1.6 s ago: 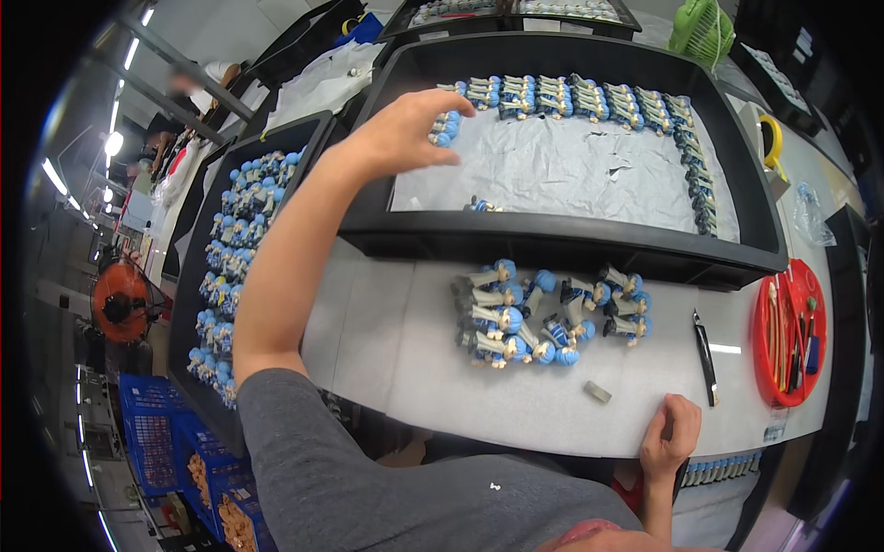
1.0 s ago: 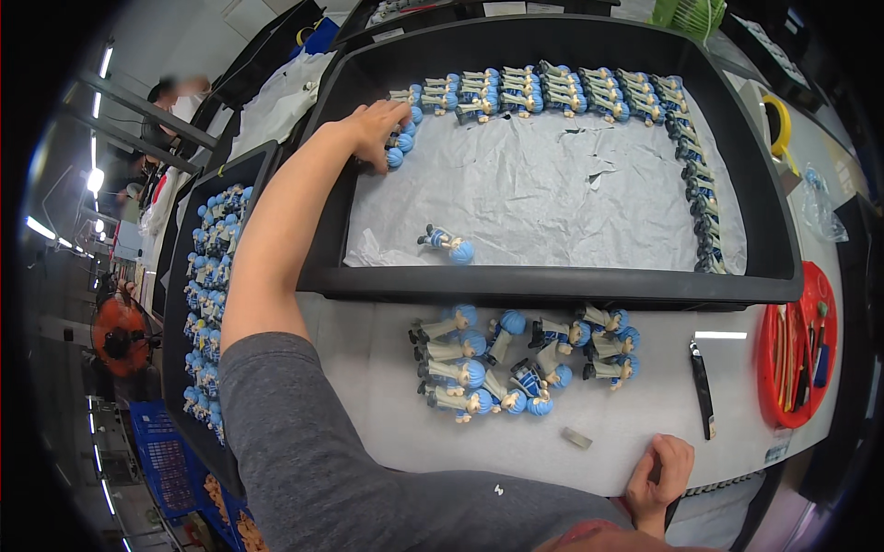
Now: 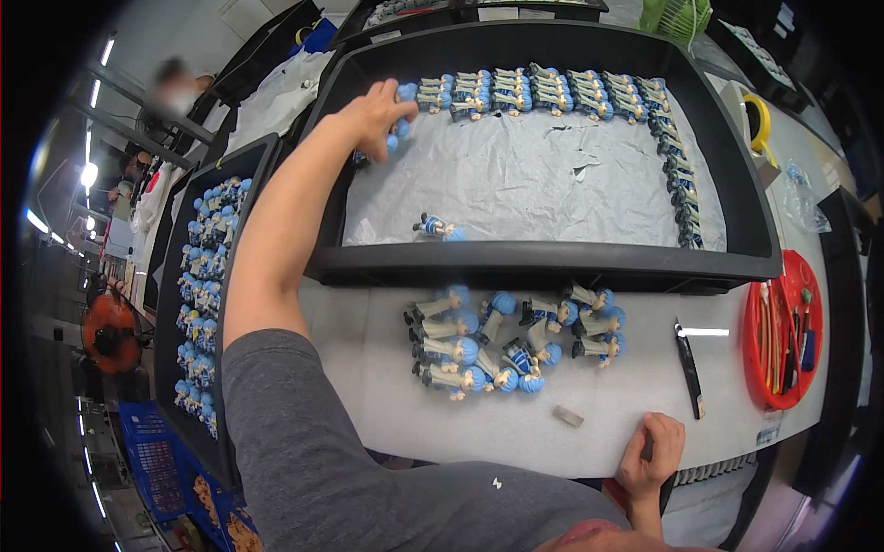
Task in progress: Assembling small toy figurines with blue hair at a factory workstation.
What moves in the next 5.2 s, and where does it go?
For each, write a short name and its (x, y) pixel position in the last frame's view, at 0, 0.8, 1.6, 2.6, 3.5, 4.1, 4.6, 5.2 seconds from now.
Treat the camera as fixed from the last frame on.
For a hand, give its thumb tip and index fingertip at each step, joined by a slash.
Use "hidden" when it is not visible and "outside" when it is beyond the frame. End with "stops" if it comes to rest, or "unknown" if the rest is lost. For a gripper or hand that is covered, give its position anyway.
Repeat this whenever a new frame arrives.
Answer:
blue-haired toy figurine: hidden (525, 322) (503, 464) (499, 427) (544, 433) (525, 427) stops
small red and gray sanding block: (568, 417) (568, 417) (568, 417) (568, 417) (570, 427) (538, 423) hidden hidden
left hand: (373, 153)/(408, 118) (465, 362)/(521, 342) (486, 457)/(500, 437) (498, 432)/(500, 402) (553, 440)/(529, 428) (541, 429)/(515, 419) stops
right hand: (646, 431)/(650, 417) (649, 418)/(653, 409) (622, 451)/(628, 449) (586, 355)/(592, 338) (576, 423)/(582, 413) (546, 414)/(556, 398) (548, 413)/(565, 400) (552, 406)/(568, 400)

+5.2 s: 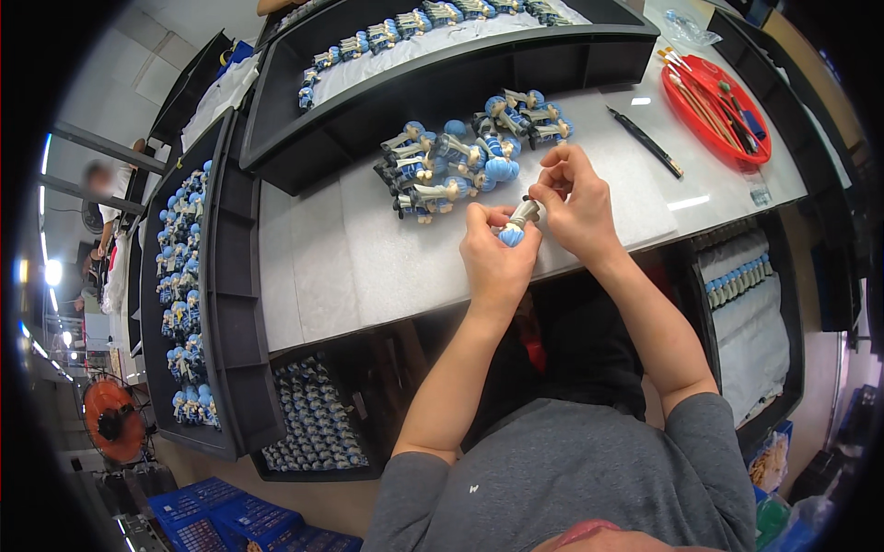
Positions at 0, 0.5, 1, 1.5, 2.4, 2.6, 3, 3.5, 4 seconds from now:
right hand: (536, 193)/(544, 171) (532, 198)/(544, 179) (536, 192)/(548, 177) (532, 191)/(548, 177) (534, 198)/(549, 189) stops

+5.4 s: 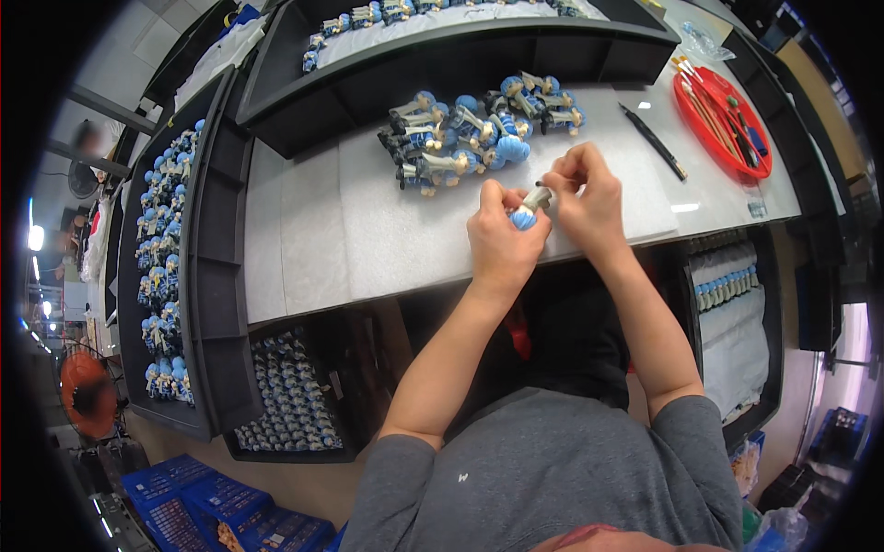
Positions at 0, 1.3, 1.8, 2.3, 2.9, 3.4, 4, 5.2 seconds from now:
left hand: (541, 211)/(513, 207) (538, 213)/(518, 192) (496, 184)/(504, 163) (503, 188)/(512, 170) (499, 193)/(505, 170) (510, 199)/(505, 171) (506, 200)/(496, 168) (556, 228)/(537, 208)
right hand: (551, 178)/(563, 174) (566, 181)/(565, 165) (528, 238)/(534, 178) (527, 243)/(536, 181) (531, 237)/(539, 177) (531, 233)/(543, 174) (531, 233)/(542, 174) (591, 169)/(591, 139)

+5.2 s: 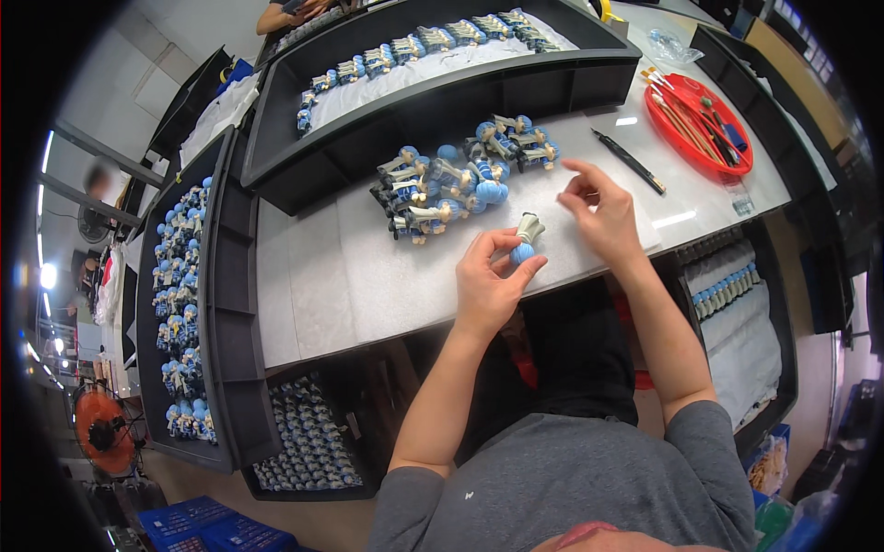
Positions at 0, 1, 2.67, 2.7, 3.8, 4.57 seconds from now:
blue-haired toy figurine: (526, 240) (529, 240) (685, 373) stops
left hand: (541, 260)/(521, 243) (529, 264)/(515, 243) (459, 247)/(459, 232) (460, 247)/(461, 234) (480, 253)/(481, 242) (479, 250)/(479, 239)
right hand: (570, 198)/(566, 168) (552, 201)/(548, 182) (687, 382)/(691, 379) (687, 382)/(691, 379) (691, 372)/(696, 364) (686, 375)/(689, 366)

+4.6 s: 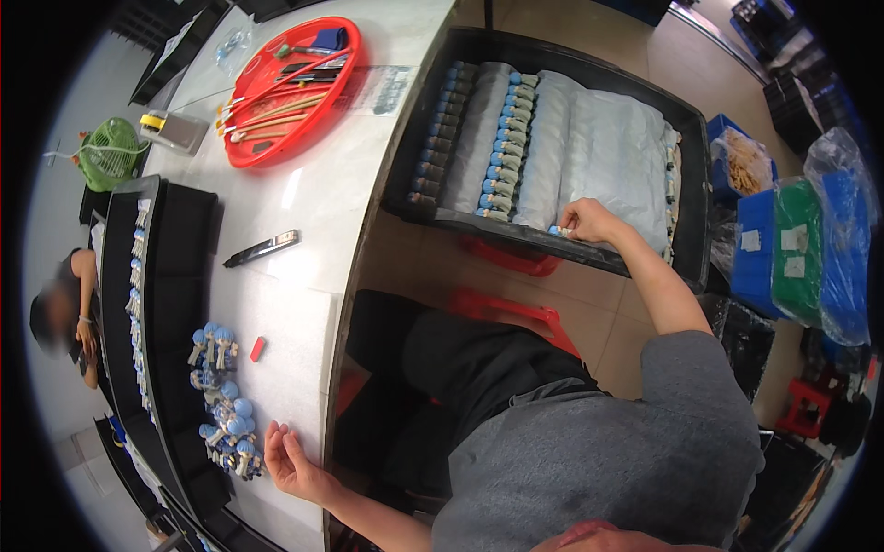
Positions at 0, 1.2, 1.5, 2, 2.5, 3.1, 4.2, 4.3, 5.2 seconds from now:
blue-haired toy figurine: hidden (232, 425) (288, 430) (276, 431) stops
left hand: (284, 437)/(277, 431) (284, 433)/(262, 430) (270, 437)/(258, 418) (263, 445)/(249, 429) (265, 440)/(258, 421) (279, 441)/(253, 429) (287, 442)/(251, 430) stops
right hand: (569, 238)/(562, 228) (244, 428)/(222, 414) (257, 425)/(254, 400) (302, 437)/(263, 410) (306, 429)/(261, 406) (296, 431)/(253, 398) unknown

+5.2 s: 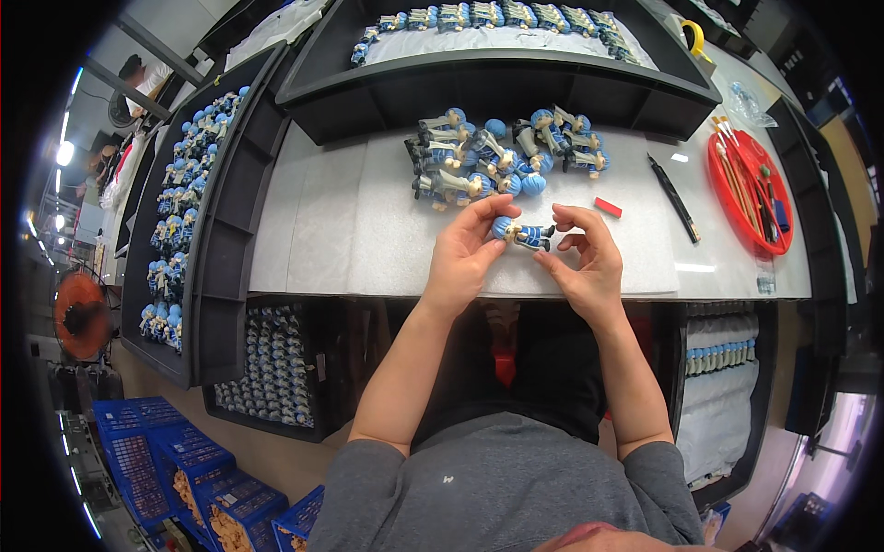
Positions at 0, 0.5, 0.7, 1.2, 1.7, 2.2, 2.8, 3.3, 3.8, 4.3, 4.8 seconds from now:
blue-haired toy figurine: (522, 233) (507, 238) (587, 255) (685, 421) (665, 416) hidden hidden hidden hidden hidden hidden
blue-haired toy figurine: hidden hidden hidden hidden hidden (499, 146) (499, 146) (499, 146) (522, 136) (538, 226) (536, 228)
left hand: (507, 246)/(509, 199) (495, 239)/(488, 199) (473, 224)/(476, 196) (463, 214)/(468, 195) (481, 225)/(483, 206) (751, 501)/(779, 485) (703, 458)/(743, 421) (699, 397)/(726, 371) (501, 151)/(530, 143) (524, 211)/(533, 189) (517, 212)/(530, 194)
right hand: (540, 256)/(556, 208) (530, 253)/(528, 228) (588, 272)/(602, 252) (678, 427)/(688, 418) (667, 418)/(665, 423) (709, 362)/(731, 346) (554, 270)/(564, 233) (546, 245)/(556, 210) (551, 240)/(557, 211) (537, 261)/(551, 213) (539, 263)/(551, 216)

